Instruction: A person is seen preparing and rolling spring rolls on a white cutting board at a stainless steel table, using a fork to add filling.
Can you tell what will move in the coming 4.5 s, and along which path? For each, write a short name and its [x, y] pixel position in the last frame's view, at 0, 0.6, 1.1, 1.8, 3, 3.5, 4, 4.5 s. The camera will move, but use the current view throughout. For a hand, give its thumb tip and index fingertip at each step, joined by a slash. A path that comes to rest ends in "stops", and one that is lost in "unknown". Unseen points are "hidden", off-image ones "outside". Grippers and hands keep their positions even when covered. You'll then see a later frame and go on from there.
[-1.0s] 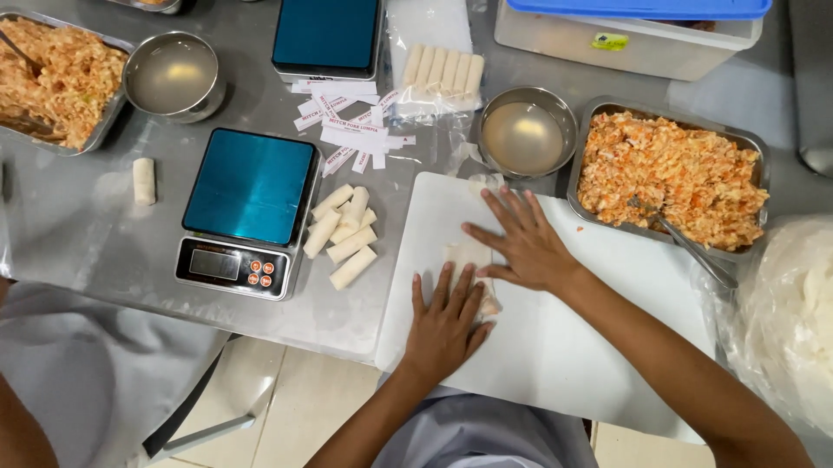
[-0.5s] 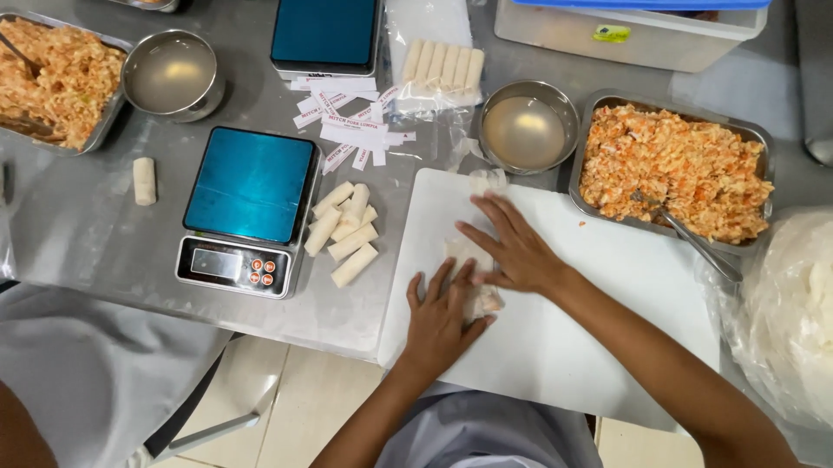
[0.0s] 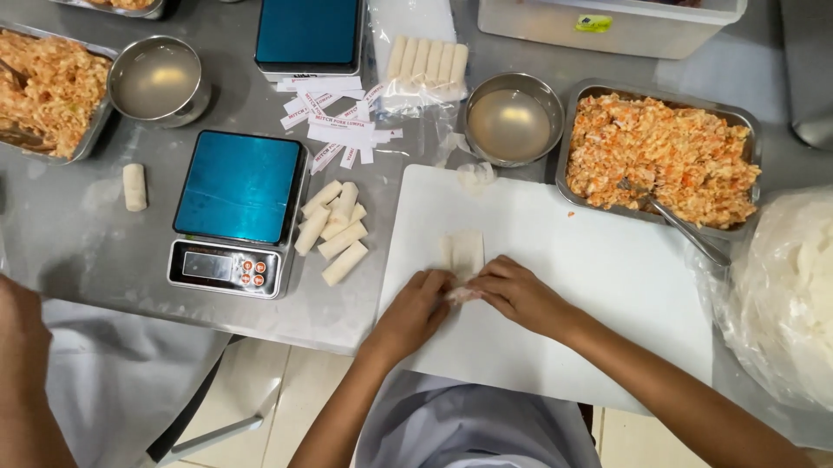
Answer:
pale spring roll: [462, 276] [462, 265] [463, 254] [454, 241] [462, 262] [431, 295] [429, 290] [441, 291]
left hand: [450, 305]/[455, 287] [457, 280]/[459, 272] [445, 259]/[445, 260] [434, 237]/[437, 236] [443, 249]/[455, 237] [396, 267]/[417, 269] [393, 261]/[419, 257] [415, 266]/[438, 268]
right hand: [478, 293]/[468, 289] [474, 283]/[467, 275] [475, 270]/[462, 261] [470, 238]/[469, 238] [480, 260]/[465, 235] [496, 240]/[522, 202] [470, 267]/[469, 223] [445, 323]/[430, 300]

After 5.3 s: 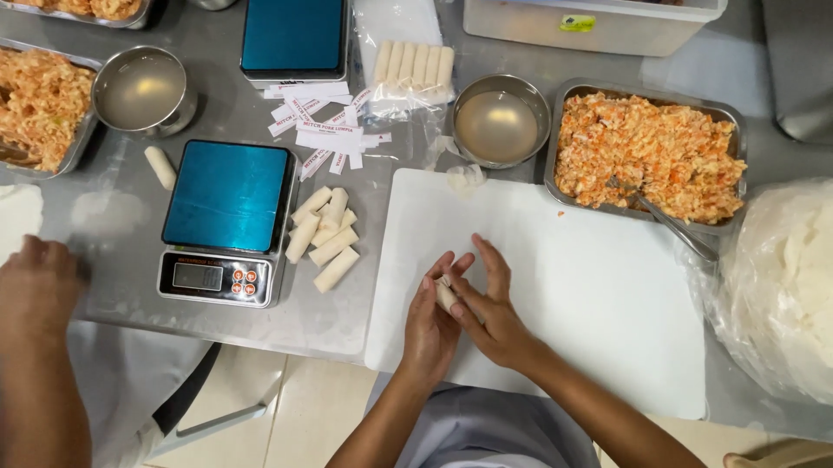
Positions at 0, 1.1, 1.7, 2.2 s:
pale spring roll: [446, 295] [429, 299] [433, 310] [429, 314]
left hand: [425, 272]/[455, 255] [403, 272]/[435, 260] [412, 275]/[420, 275] [414, 280]/[419, 283]
right hand: [453, 305]/[445, 267] [431, 308]/[421, 272] [445, 327]/[442, 312] [445, 322]/[444, 317]

